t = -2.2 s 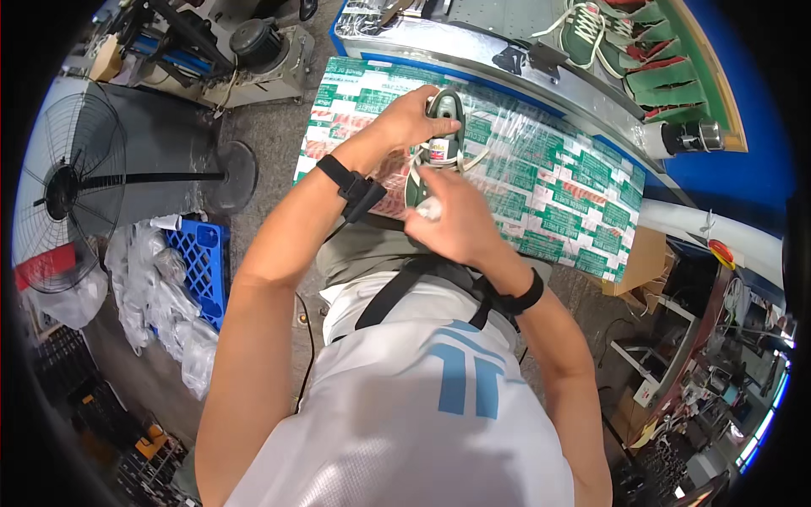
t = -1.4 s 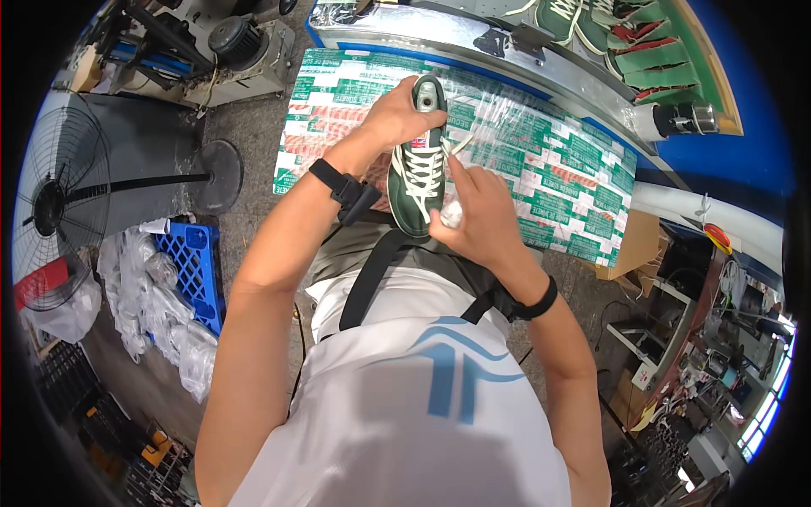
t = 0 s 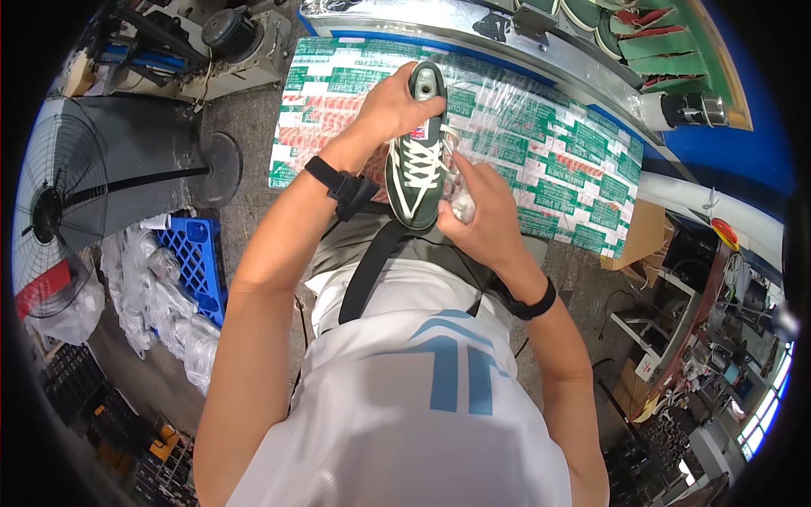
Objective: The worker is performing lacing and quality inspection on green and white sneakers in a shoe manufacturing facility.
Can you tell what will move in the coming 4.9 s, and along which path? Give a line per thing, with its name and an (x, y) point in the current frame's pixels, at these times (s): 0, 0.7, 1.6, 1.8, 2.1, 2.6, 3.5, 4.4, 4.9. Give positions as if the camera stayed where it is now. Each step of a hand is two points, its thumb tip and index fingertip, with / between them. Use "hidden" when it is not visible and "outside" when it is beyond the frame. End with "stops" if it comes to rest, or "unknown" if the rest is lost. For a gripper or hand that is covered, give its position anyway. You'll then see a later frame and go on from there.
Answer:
white-handled lacing hook tool: (463, 203) (435, 216) (525, 162) (548, 171) (536, 168) (530, 171) (528, 171) (540, 163) (476, 206)
green and white sneaker: (417, 150) (419, 148) (418, 150) (389, 153) (347, 133) outside outside stops
green and white sneaker: (537, 5) (537, 5) (537, 5) (537, 5) (537, 5) (537, 5) outside (421, 137) (429, 144)
left hand: (441, 103)/(424, 71) (447, 105)/(424, 70) (445, 149)/(397, 83) (391, 141)/(365, 111) (357, 116)/(343, 112) outside outside (427, 148)/(402, 121) (408, 135)/(403, 148)
right hand: (441, 208)/(457, 156) (424, 218)/(429, 159) (513, 155)/(533, 125) (538, 168)/(561, 142) (525, 165)/(555, 136) (520, 166)/(552, 136) (517, 166)/(550, 137) (526, 156)/(556, 128) (461, 209)/(476, 148)

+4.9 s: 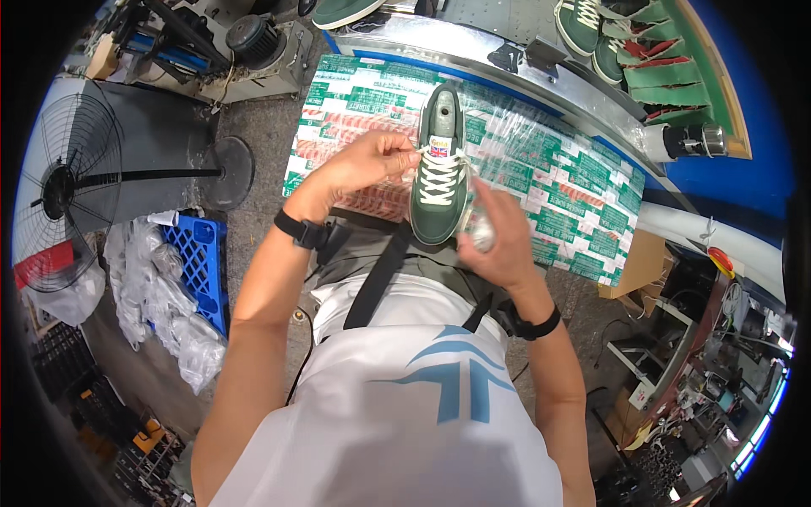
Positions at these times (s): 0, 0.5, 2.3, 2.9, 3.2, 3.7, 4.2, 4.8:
white-handled lacing hook tool: (479, 228) (438, 218) (451, 220) (434, 245) (421, 229) (414, 223) (499, 212) (533, 195)
green and white sneaker: (438, 167) (415, 165) (417, 168) (413, 165) (413, 165) (414, 160) (417, 165) (396, 150)
left hand: (419, 158)/(414, 170) (410, 104)/(412, 111) (446, 120)/(429, 86) (445, 120)/(428, 83) (446, 121)/(428, 83) (443, 116)/(425, 86) (439, 150)/(392, 102) (399, 167)/(381, 114)
right hand: (465, 230)/(483, 174) (421, 222)/(430, 162) (431, 229)/(444, 175) (422, 244)/(429, 181) (411, 227)/(416, 171) (395, 229)/(405, 177) (483, 213)/(507, 167) (529, 190)/(551, 165)

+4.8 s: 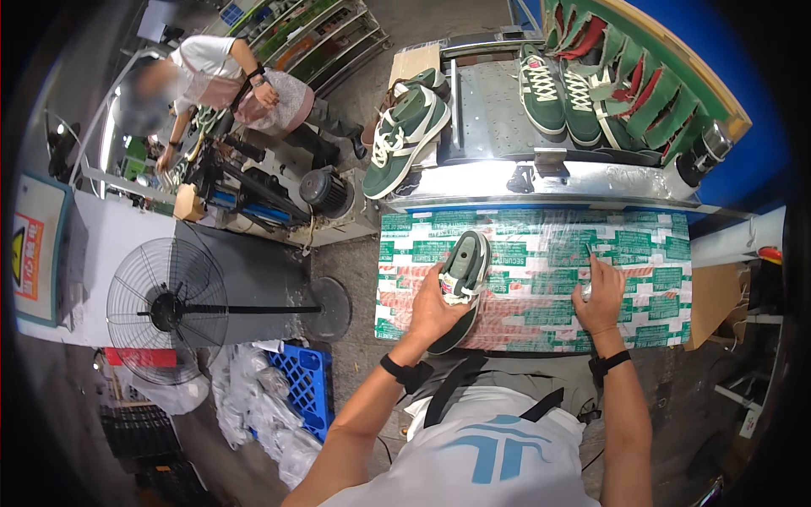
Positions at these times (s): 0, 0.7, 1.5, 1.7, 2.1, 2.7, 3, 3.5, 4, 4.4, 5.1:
white-handled lacing hook tool: (587, 290) (583, 289) (612, 278) (610, 279) (607, 283) (609, 275) (613, 270) (573, 317) (516, 344) (505, 339) (545, 354)
green and white sneaker: (459, 289) (428, 185) (418, 201) stops
green and white sneaker: (541, 95) (541, 95) (541, 95) (541, 95) (526, 95) (490, 196) (504, 290) (502, 304) (504, 298) (502, 286) (507, 296)
left hand: (466, 301)/(440, 259) (440, 202)/(409, 177) (470, 181)/(458, 130) (525, 123)/(494, 101) (539, 92)/(525, 92) (473, 204)/(472, 195) (507, 306)/(477, 275) (481, 290)/(486, 301) (498, 287)/(475, 242) (506, 284)/(473, 224) (519, 284)/(483, 232)
right hand: (583, 286)/(595, 256) (578, 287)/(586, 265) (604, 274)/(614, 256) (608, 274)/(616, 255) (605, 277)/(612, 259) (606, 272)/(615, 254) (605, 266)/(619, 238) (558, 327)/(566, 290) (507, 343)/(509, 297) (488, 355)/(490, 313) (536, 355)/(539, 311)

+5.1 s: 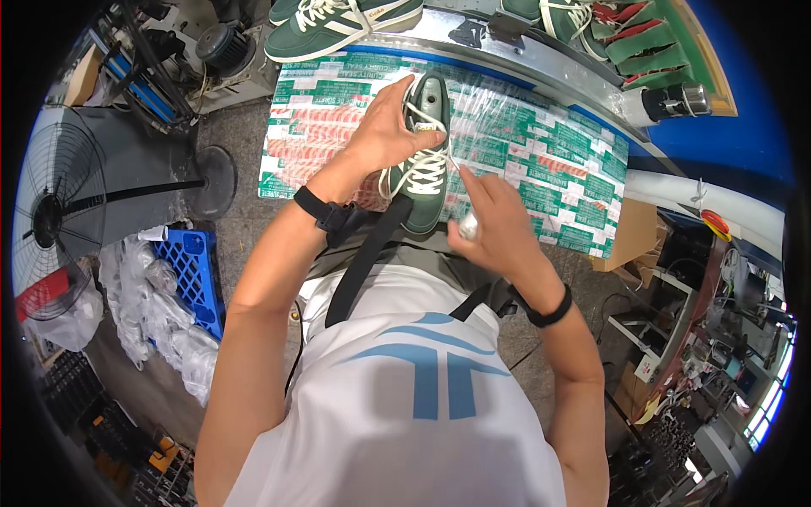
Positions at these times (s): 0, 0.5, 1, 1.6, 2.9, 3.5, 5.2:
white-handled lacing hook tool: (469, 224) (464, 207) (438, 224) (490, 222) (522, 187) (525, 194) (536, 172)
green and white sneaker: (423, 152) (423, 156) (417, 153) (427, 150) outside outside hidden
green and white sneaker: (521, 8) (521, 8) (521, 8) (521, 8) (521, 8) (521, 8) (425, 149)
left hand: (441, 141)/(405, 78) (442, 137)/(413, 85) (434, 139)/(412, 83) (434, 141)/(408, 99) (340, 22)/outside outside (433, 158)/(405, 132)
right hand: (455, 225)/(466, 171) (448, 215)/(463, 162) (425, 224)/(434, 165) (474, 238)/(463, 191) (516, 181)/(546, 151) (516, 190)/(545, 159) (518, 172)/(543, 146)

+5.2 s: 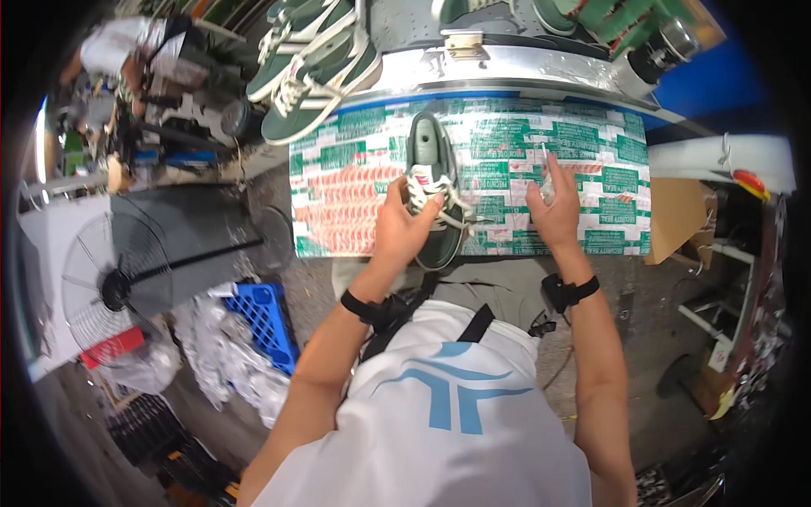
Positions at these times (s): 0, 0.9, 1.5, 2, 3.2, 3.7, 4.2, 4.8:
white-handled lacing hook tool: (547, 185) (458, 238) (471, 242) (488, 271) (486, 286) (452, 261) (452, 261) (503, 251)
left hand: (439, 200)/(410, 180) (438, 147)/(423, 121) (466, 157)/(439, 131) (457, 154)/(436, 122) (451, 148)/(425, 113) (457, 152)/(432, 116) (455, 148)/(429, 114) (465, 179)/(414, 131)
right hand: (529, 190)/(549, 156) (436, 250)/(439, 199) (454, 245)/(460, 193) (474, 279)/(474, 225) (479, 289)/(474, 232) (446, 258)/(439, 205) (443, 261)/(435, 211) (480, 269)/(479, 212)

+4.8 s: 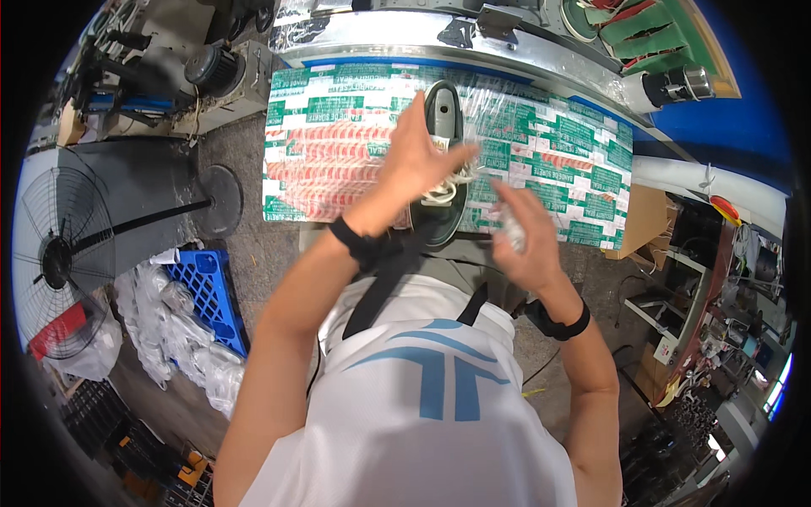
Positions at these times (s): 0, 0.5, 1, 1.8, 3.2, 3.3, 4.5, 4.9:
white-handled lacing hook tool: (512, 229) (531, 183) (525, 189) (524, 191) (481, 199) (483, 199) (503, 187) (444, 219)
green and white sneaker: (441, 165) (401, 156) outside outside hidden hidden hidden hidden
green and white sneaker: outside outside outside outside (409, 160) (408, 161) (401, 162) (397, 162)
left hand: (474, 151)/(424, 91) (393, 158)/(384, 144) outside outside (413, 211)/(412, 223) (417, 209)/(417, 226) (302, 105)/(299, 99) (405, 105)/(381, 79)
right hand: (485, 245)/(491, 187) (524, 178)/(550, 145) (519, 184)/(546, 151) (514, 184)/(540, 152) (462, 208)/(464, 169) (468, 208)/(468, 169) (499, 182)/(495, 142) (433, 213)/(418, 159)

